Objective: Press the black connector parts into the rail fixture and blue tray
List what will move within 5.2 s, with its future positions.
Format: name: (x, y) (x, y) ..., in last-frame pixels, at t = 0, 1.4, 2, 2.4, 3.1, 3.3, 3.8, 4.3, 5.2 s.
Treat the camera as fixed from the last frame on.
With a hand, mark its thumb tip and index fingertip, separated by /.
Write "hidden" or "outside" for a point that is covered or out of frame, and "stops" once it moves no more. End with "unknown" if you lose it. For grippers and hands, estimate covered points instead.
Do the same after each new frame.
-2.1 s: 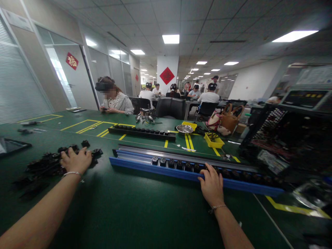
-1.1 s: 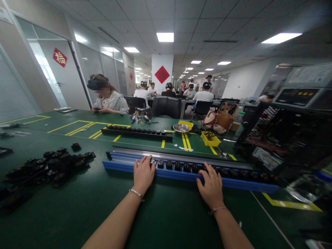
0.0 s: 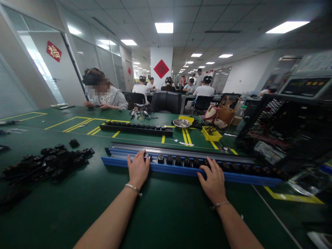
black connector part: (147, 157) (144, 156) (143, 156) (142, 156) (141, 156) (140, 155) (137, 155) (133, 155) (127, 153)
left hand: (147, 158)/(146, 152) (144, 157)/(143, 151) (142, 157)/(141, 151) (142, 156)/(141, 151) (141, 156)/(139, 150) (139, 156)/(139, 151) (136, 156)/(135, 151) (132, 156)/(131, 150) (127, 154)/(127, 149)

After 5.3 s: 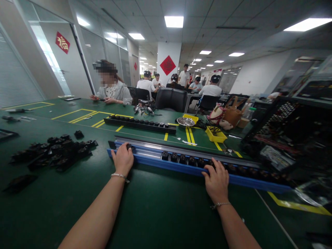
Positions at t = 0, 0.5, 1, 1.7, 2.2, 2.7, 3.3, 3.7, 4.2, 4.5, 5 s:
black connector part: (129, 147) (124, 146) (122, 145) (117, 144) (114, 144) (114, 144) (111, 144) (107, 143) (68, 139) hidden hidden
left hand: (129, 148)/(129, 143) (125, 147)/(124, 142) (123, 147)/(122, 142) (118, 146)/(116, 141) (116, 145)/(113, 140) (118, 144)/(112, 141) (115, 144)/(110, 140) (111, 143)/(105, 140) (74, 139)/(67, 139) (66, 141)/(55, 142) (161, 151)/(160, 142)

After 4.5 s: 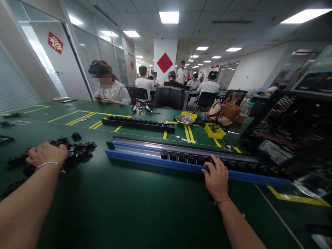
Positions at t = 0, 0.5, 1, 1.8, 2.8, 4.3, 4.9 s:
black connector part: (164, 154) (164, 154) (165, 154) (160, 154) (154, 153) (148, 151) (146, 151)
left hand: (63, 144)/(52, 145) (160, 150)/(159, 141) (167, 156)/(165, 150) (162, 155)/(161, 149) (155, 153)/(155, 148) (148, 152)/(148, 147) (147, 152)/(146, 147)

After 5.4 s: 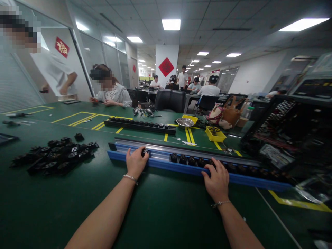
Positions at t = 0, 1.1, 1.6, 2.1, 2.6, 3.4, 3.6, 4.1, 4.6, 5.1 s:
black connector part: (145, 152) (139, 151) (136, 150) (133, 150) (131, 149) (127, 148) (127, 148) (124, 148) (121, 147) (117, 147)
left hand: (146, 152)/(146, 148) (140, 151)/(140, 146) (138, 150)/(136, 145) (136, 150)/(134, 145) (134, 149)/(132, 145) (128, 148)/(125, 145) (128, 149)/(125, 145) (125, 148)/(123, 144) (122, 147)/(119, 144) (119, 147)/(116, 144)

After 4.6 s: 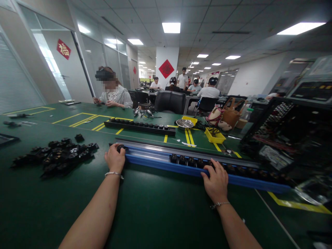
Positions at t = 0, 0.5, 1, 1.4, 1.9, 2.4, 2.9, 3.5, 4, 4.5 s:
black connector part: (120, 148) (117, 147) (115, 148) (114, 147) (112, 147) (107, 146) (84, 141) hidden hidden hidden
left hand: (122, 148)/(119, 144) (119, 148)/(116, 144) (117, 147)/(113, 145) (116, 147)/(112, 145) (113, 147)/(109, 144) (109, 147)/(105, 144) (86, 142)/(80, 139) (76, 148)/(68, 147) (154, 152)/(152, 144) (177, 161)/(173, 155)

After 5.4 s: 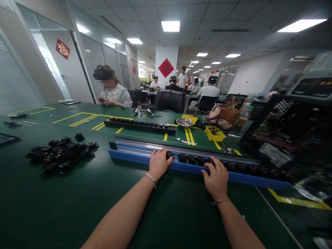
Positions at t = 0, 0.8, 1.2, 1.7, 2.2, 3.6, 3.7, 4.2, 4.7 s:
black connector part: (169, 156) (167, 154) (166, 154) (164, 154) (162, 153) (157, 153) (156, 153) (154, 152) (151, 152)
left hand: (172, 157)/(170, 152) (169, 156)/(168, 151) (168, 156)/(166, 151) (166, 156)/(165, 150) (165, 156)/(164, 150) (159, 155)/(158, 149) (158, 155)/(158, 150) (156, 154)/(156, 150) (153, 154)/(152, 148)

